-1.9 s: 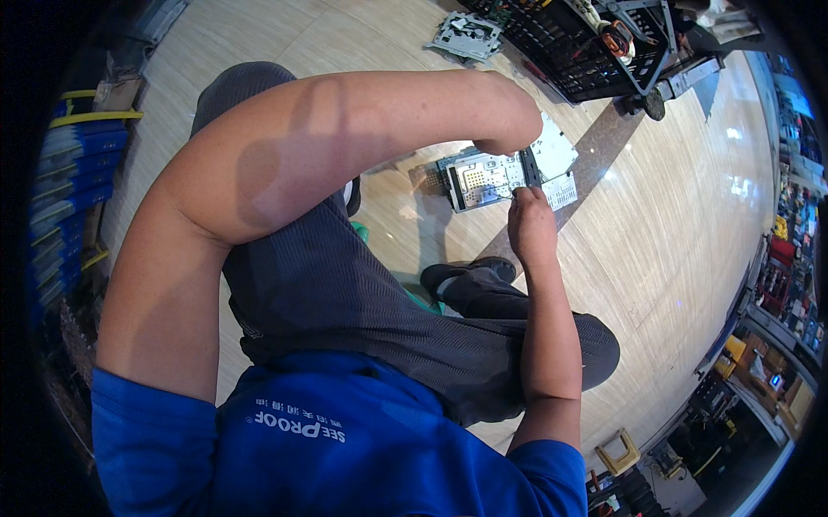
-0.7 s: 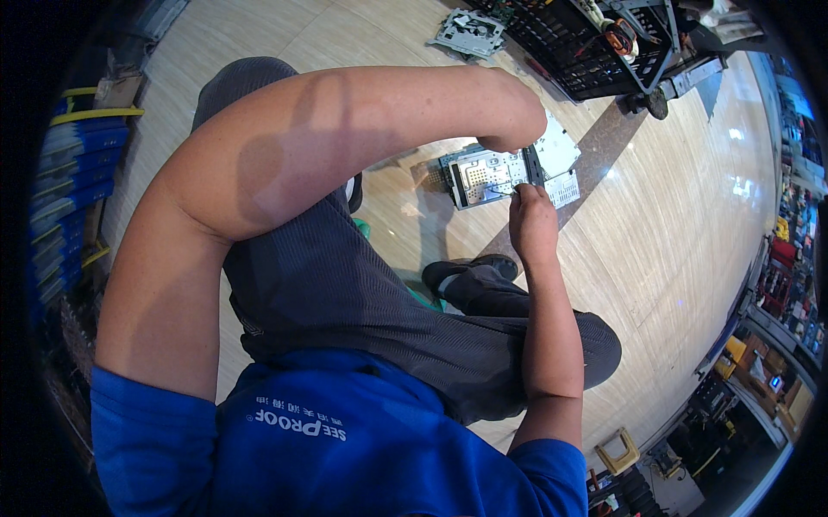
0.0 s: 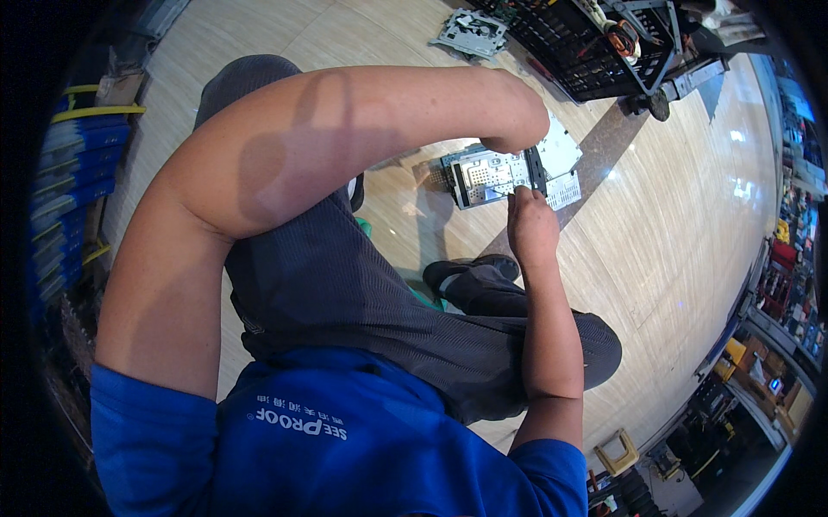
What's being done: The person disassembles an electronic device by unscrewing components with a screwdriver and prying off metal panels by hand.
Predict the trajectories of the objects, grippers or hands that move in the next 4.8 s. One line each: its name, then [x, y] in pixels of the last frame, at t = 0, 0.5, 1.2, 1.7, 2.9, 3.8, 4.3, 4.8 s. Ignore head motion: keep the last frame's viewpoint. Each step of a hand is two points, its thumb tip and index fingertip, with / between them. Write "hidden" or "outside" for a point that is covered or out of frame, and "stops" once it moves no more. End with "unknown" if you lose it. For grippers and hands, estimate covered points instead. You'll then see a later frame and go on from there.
right hand: [513, 198]/[517, 198] [516, 202]/[515, 196] [509, 201]/[506, 186] stops

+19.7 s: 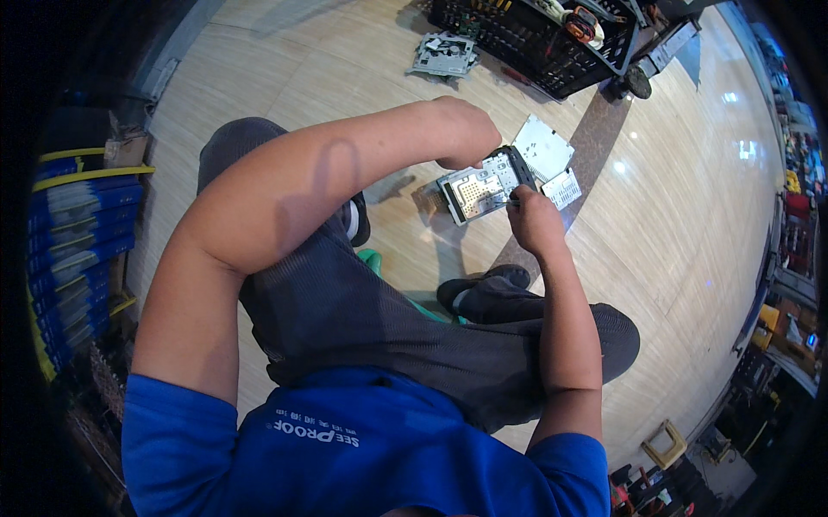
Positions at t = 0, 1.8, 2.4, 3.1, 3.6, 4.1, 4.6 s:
right hand: [513, 206]/[517, 201] [500, 209]/[504, 202] stops

